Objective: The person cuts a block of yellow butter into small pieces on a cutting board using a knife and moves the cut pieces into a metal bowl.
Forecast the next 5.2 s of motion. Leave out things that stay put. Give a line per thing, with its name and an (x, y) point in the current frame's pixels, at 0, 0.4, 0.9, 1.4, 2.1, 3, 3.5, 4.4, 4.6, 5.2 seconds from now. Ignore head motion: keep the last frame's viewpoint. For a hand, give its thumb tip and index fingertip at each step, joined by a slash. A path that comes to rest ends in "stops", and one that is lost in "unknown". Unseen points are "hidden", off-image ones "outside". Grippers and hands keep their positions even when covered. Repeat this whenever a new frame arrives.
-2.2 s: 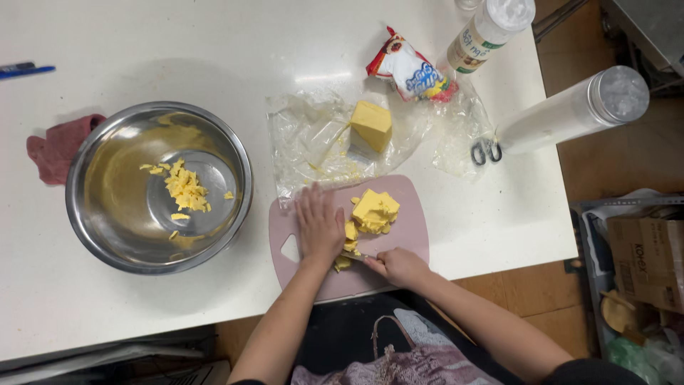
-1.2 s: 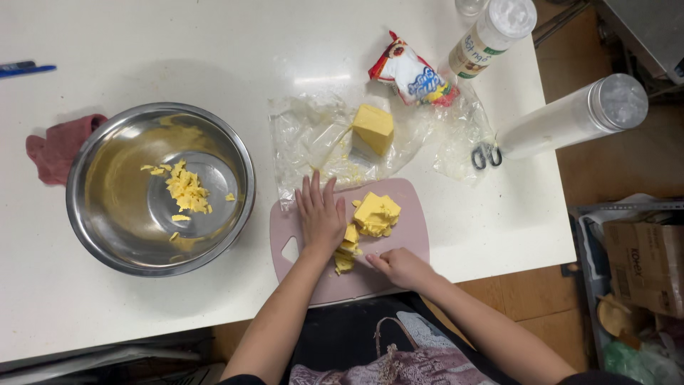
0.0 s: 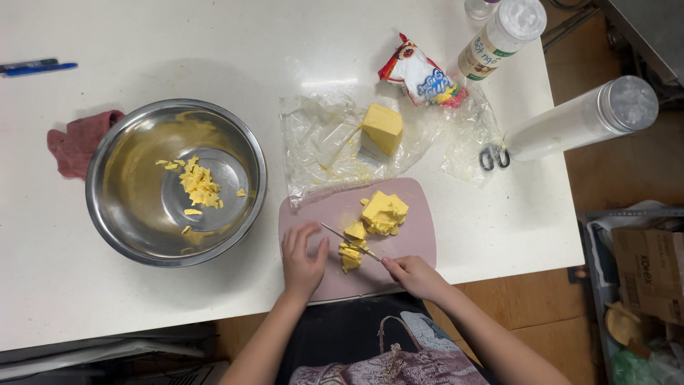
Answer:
kitchen knife with wooden handle: (360, 247) (378, 237) (359, 259) (360, 266) (362, 256) (369, 254) (373, 250) (363, 269) (359, 265) (358, 264)
left hand: (326, 241)/(318, 229) (363, 268)/(349, 238) (353, 221)/(344, 202) (357, 217)/(347, 195) (357, 210)/(345, 187) (358, 206)/(341, 183) (358, 209)/(340, 188) (348, 234)/(333, 210) (347, 232)/(332, 209) (343, 230)/(327, 207)
right hand: (384, 260)/(399, 282) (397, 256)/(392, 283) (374, 273)/(378, 296) (371, 275)/(379, 291) (376, 268)/(382, 284) (381, 261)/(388, 275) (385, 257)/(395, 270) (379, 271)/(390, 281) (372, 270)/(391, 279) (372, 270)/(392, 280)

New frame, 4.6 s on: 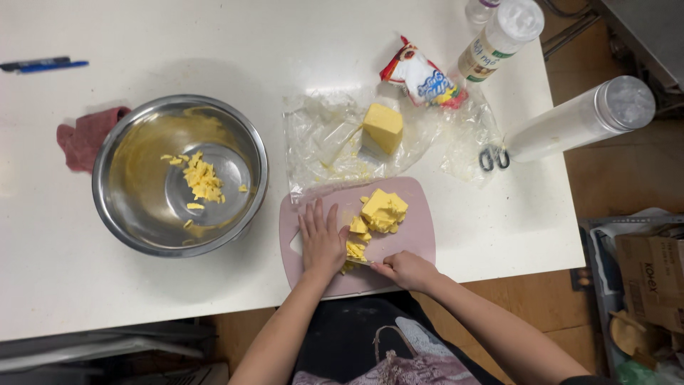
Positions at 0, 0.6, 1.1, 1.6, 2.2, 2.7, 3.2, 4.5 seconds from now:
right hand: (372, 266)/(390, 276) (371, 266)/(391, 277) (372, 265)/(387, 275) (368, 262)/(385, 276) (369, 267)/(387, 279) (370, 271)/(387, 285) (368, 275)/(384, 290) (374, 257)/(391, 264)

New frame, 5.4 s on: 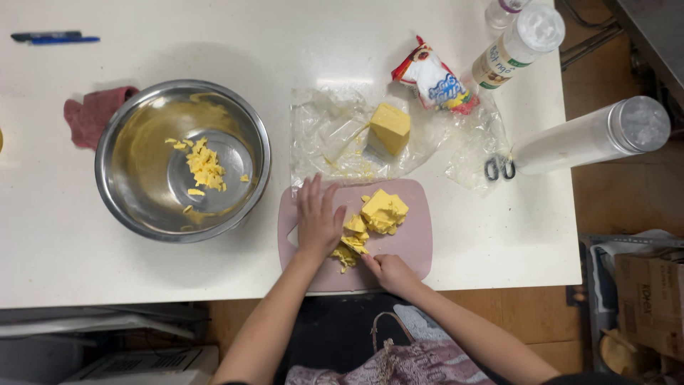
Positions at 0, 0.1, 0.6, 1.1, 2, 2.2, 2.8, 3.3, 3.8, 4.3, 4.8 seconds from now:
left hand: (345, 207)/(335, 185) (327, 208)/(316, 189) (312, 236)/(307, 221) (315, 245)/(310, 217) (307, 250)/(303, 219) (305, 249)/(301, 219) (304, 248)/(299, 219) (305, 249)/(301, 220) (329, 253)/(331, 231) (334, 256)/(335, 237) (319, 252)/(320, 242)
right hand: (363, 256)/(374, 272) (366, 255)/(375, 274) (366, 258)/(374, 278) (361, 262)/(367, 280) (359, 254)/(367, 272) (364, 253)/(372, 273) (359, 259)/(374, 279) (360, 261)/(373, 280) (366, 258)/(377, 283) (372, 264)/(383, 292) (366, 266)/(377, 293)

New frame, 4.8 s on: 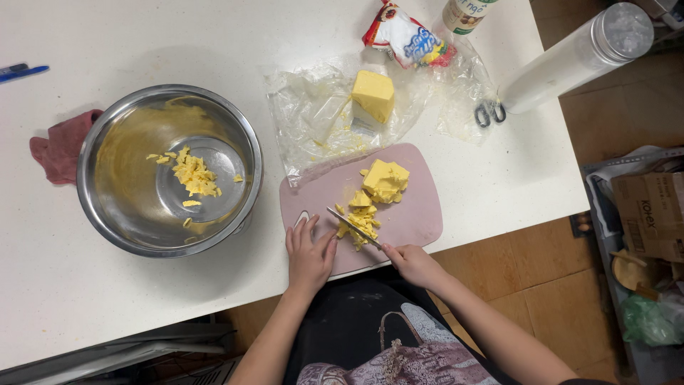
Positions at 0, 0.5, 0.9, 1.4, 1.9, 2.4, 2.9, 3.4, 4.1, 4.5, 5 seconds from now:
kitchen knife with wooden handle: (362, 233) (360, 238) (367, 238) (382, 222) (381, 212) (378, 220) (380, 204) (373, 219) (379, 227) (378, 230) (370, 227)
small butter wedge: (360, 199) (360, 199) (360, 199) (360, 199) (359, 194) (358, 192) (351, 185) stops
left hand: (334, 243)/(333, 233) (328, 243)/(327, 231) (335, 245)/(328, 228) (336, 249)/(327, 230) (339, 249)/(331, 229) (341, 240)/(339, 220) (343, 240)/(340, 222) (334, 240)/(330, 223) (342, 221)/(339, 206) (350, 237)/(348, 214) (351, 243)/(347, 229)
right hand: (384, 246)/(399, 270) (381, 248)/(395, 263) (386, 247)/(403, 264) (405, 232)/(421, 247) (404, 220)/(423, 236) (402, 229)/(418, 243) (403, 213)/(418, 223) (399, 226)/(417, 246) (401, 237)/(416, 263) (401, 237)/(412, 263) (392, 230)/(406, 259)

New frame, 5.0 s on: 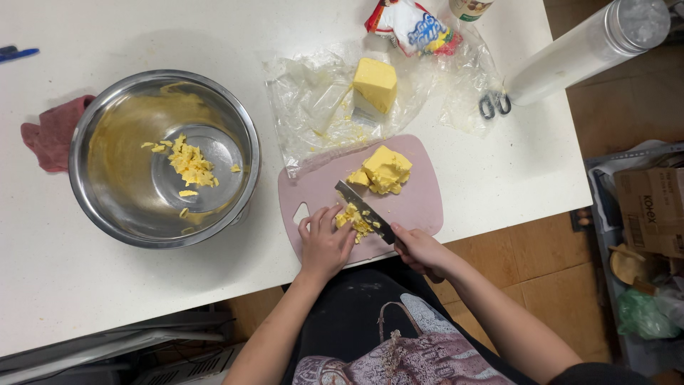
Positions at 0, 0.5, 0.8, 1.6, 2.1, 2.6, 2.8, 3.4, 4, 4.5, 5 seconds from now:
kitchen knife with wooden handle: (373, 219) (383, 208) (367, 228) (368, 218) (367, 216) (368, 220) (363, 219) (366, 222) (366, 232) stops
left hand: (354, 235)/(350, 221) (354, 233)/(350, 219) (332, 232)/(332, 227) (338, 222)/(332, 224) (343, 215)/(335, 216) (343, 221)/(336, 220) (343, 217)/(335, 217) (345, 221)/(334, 219) (349, 231)/(338, 229) stops
right hand: (395, 223)/(409, 252) (404, 215)/(415, 243) (387, 229)/(412, 232) (385, 219)/(408, 225) (383, 217)/(402, 223) (385, 223)/(408, 231) (379, 220)/(402, 230) (385, 224)/(406, 232) (380, 234)/(402, 239) (384, 229)/(406, 240) (381, 232)/(399, 241)

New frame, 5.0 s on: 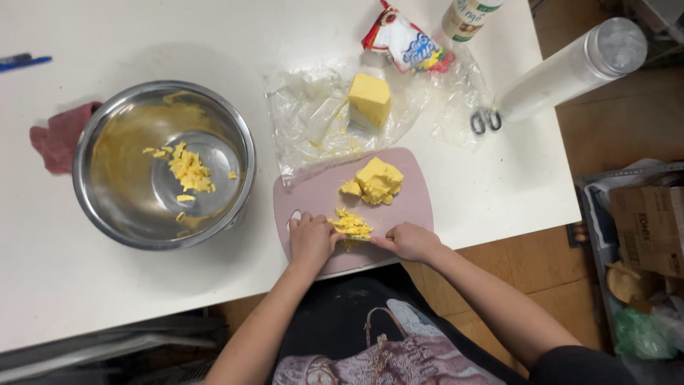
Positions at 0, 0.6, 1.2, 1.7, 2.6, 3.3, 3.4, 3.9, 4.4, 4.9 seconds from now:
kitchen knife with wooden handle: (357, 237) (359, 230) (358, 219) (366, 233) (360, 221) (382, 220) (378, 222) (369, 226) (360, 235) (362, 215)
pile of chopped butter pieces: (351, 227) (351, 227) (351, 227) (351, 227) (351, 227) (351, 227) (351, 222) (344, 220) (339, 222) (339, 205)
left hand: (344, 237)/(332, 235) (346, 228)/(334, 228) (345, 216)/(335, 214) (346, 232)/(337, 216) (309, 203)/(308, 197) (330, 236)/(325, 235) (331, 237)/(326, 227) (349, 253)/(327, 227) (349, 251)/(330, 226) (345, 232)/(332, 212)
right hand: (371, 241)/(390, 251) (372, 231)/(394, 243) (370, 222)/(390, 236) (377, 240)/(401, 245) (380, 229)/(401, 246) (405, 229)/(422, 253) (398, 227)/(410, 253) (389, 233)/(396, 266) (379, 239)/(385, 271) (384, 220)/(388, 257)

